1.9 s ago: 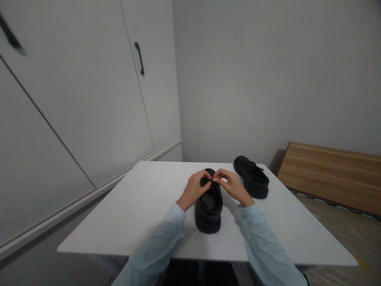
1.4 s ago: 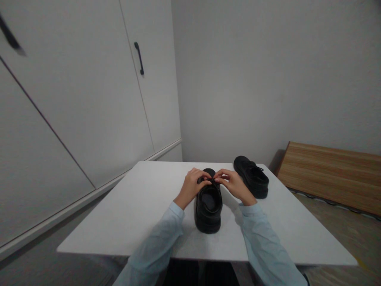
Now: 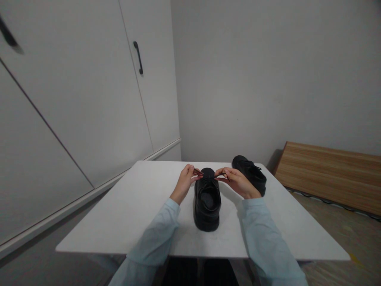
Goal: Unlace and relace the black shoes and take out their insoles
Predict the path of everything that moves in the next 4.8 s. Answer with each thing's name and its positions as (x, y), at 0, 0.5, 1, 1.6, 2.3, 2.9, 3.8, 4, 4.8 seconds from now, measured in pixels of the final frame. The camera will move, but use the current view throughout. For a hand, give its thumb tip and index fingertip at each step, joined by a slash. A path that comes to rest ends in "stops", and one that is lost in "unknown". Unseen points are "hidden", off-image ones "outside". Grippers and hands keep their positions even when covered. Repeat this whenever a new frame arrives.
left hand: (195, 164)/(196, 171) (199, 165)/(198, 173) (195, 162)/(195, 170) (196, 164)/(193, 172) (206, 178)/(203, 175) (205, 183)/(202, 184) (206, 186)/(203, 184) (205, 186)/(203, 185) (198, 180)/(202, 182)
right hand: (225, 171)/(222, 176) (226, 165)/(227, 174) (228, 165)/(229, 174) (226, 170)/(230, 177) (220, 172)/(221, 174) (215, 188)/(220, 187) (217, 188)/(209, 189) (214, 185)/(207, 185) (212, 178)/(206, 180)

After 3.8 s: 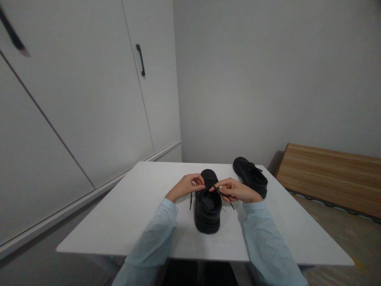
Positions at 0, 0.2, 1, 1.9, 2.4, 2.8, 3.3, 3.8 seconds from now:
left hand: (207, 187)/(203, 186) (206, 188)/(204, 187) (198, 182)/(203, 183) (209, 181)/(210, 180) (209, 180)/(208, 181) (209, 183)/(208, 183) (208, 180)/(210, 181) (210, 182)/(211, 181)
right hand: (217, 190)/(210, 191) (214, 187)/(208, 187) (213, 180)/(207, 181) (211, 182)/(210, 187) stops

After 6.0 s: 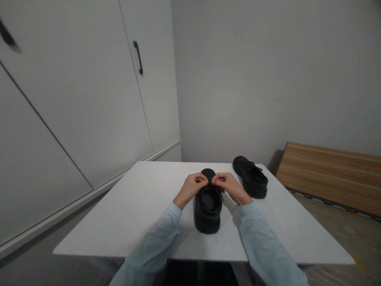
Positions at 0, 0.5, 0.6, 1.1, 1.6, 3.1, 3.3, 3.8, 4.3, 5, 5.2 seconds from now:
black shoe: (208, 202) (208, 202) (208, 202) (208, 202) (208, 202) (208, 202) (208, 202) (206, 199) (218, 184) (231, 177) (236, 176)
black shoelace: (210, 183) (210, 183) (210, 183) (209, 181) (208, 182) (207, 181) (238, 165) stops
left hand: (208, 183)/(208, 183) (204, 184)/(205, 185) (203, 183)/(204, 185) (206, 182)/(203, 185) (203, 183)/(199, 186) (198, 176)/(196, 183) (197, 179)/(195, 183) (196, 181)/(196, 184) stops
right hand: (213, 183)/(212, 184) (217, 182)/(217, 183) (218, 182)/(218, 184) (212, 180)/(217, 186) (213, 181)/(219, 187) (215, 176)/(218, 178) (215, 175)/(216, 177) (199, 220)/(203, 213) (218, 196)/(220, 192) (234, 186)/(236, 179) (239, 184)/(241, 176)

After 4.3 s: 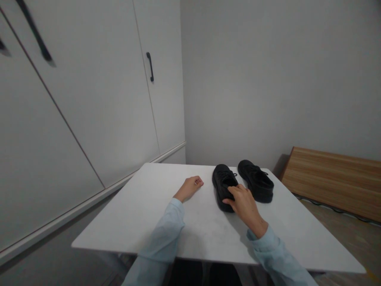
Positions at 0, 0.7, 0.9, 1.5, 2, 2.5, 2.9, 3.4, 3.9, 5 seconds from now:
black shoe: (226, 188) (238, 181) (242, 180) (245, 180) (246, 181) (246, 181) (246, 181) (244, 179) (245, 179) (215, 193)
black shoe: (257, 181) (258, 176) (263, 176) (266, 179) stops
left hand: (202, 183)/(202, 185) (202, 185)/(202, 187) (202, 185)/(202, 187) (203, 186)/(203, 188) (205, 189)/(206, 191) (203, 192)/(205, 193) (206, 191)/(206, 193) (206, 191)/(206, 192) (206, 190)/(206, 192) (205, 175)/(207, 173)
right hand: (226, 199)/(227, 195) (241, 189)/(243, 183) (246, 188)/(248, 180) (251, 188)/(250, 181) (206, 191)/(203, 192) (204, 199)/(201, 196) (224, 182)/(221, 179) (246, 180)/(251, 177) (246, 182)/(249, 180) (206, 197)/(208, 200)

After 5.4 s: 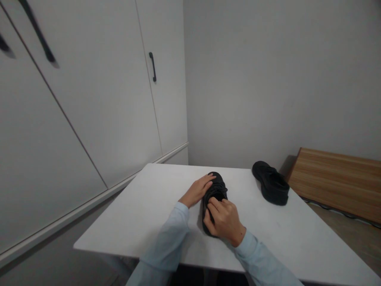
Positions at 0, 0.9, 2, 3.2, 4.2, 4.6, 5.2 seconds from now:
black shoelace: (218, 188) (219, 187) (219, 186) (226, 185) (214, 190) stops
left hand: (212, 182)/(217, 177) (211, 180)/(217, 180) (210, 179)/(216, 181) (216, 187)/(216, 184) (205, 181)/(203, 172) (217, 190)/(214, 188) (215, 192)/(214, 188)
right hand: (207, 210)/(209, 214) (218, 189)/(219, 187) (230, 180)/(229, 183) (237, 182)/(236, 177) (220, 191)/(217, 189) stops

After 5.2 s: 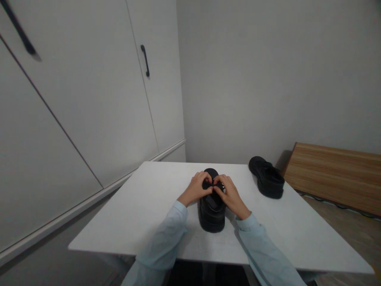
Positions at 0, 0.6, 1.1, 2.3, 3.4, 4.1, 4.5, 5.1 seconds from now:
black shoelace: (213, 185) (213, 186) (213, 186) (216, 183) (220, 181) (224, 191) (221, 196) (217, 186)
left hand: (211, 188)/(211, 184) (211, 187)/(210, 184) (211, 187)/(211, 184) (213, 187)/(213, 185) (215, 184)/(214, 183) (201, 170)/(207, 181) (209, 178)/(211, 177) (212, 180)/(213, 180)
right hand: (216, 187)/(214, 185) (215, 187)/(215, 186) (215, 187)/(215, 187) (218, 182)/(219, 179) (228, 175)/(228, 177) (237, 173)/(232, 176) (233, 175)/(232, 173) (216, 182)/(218, 183)

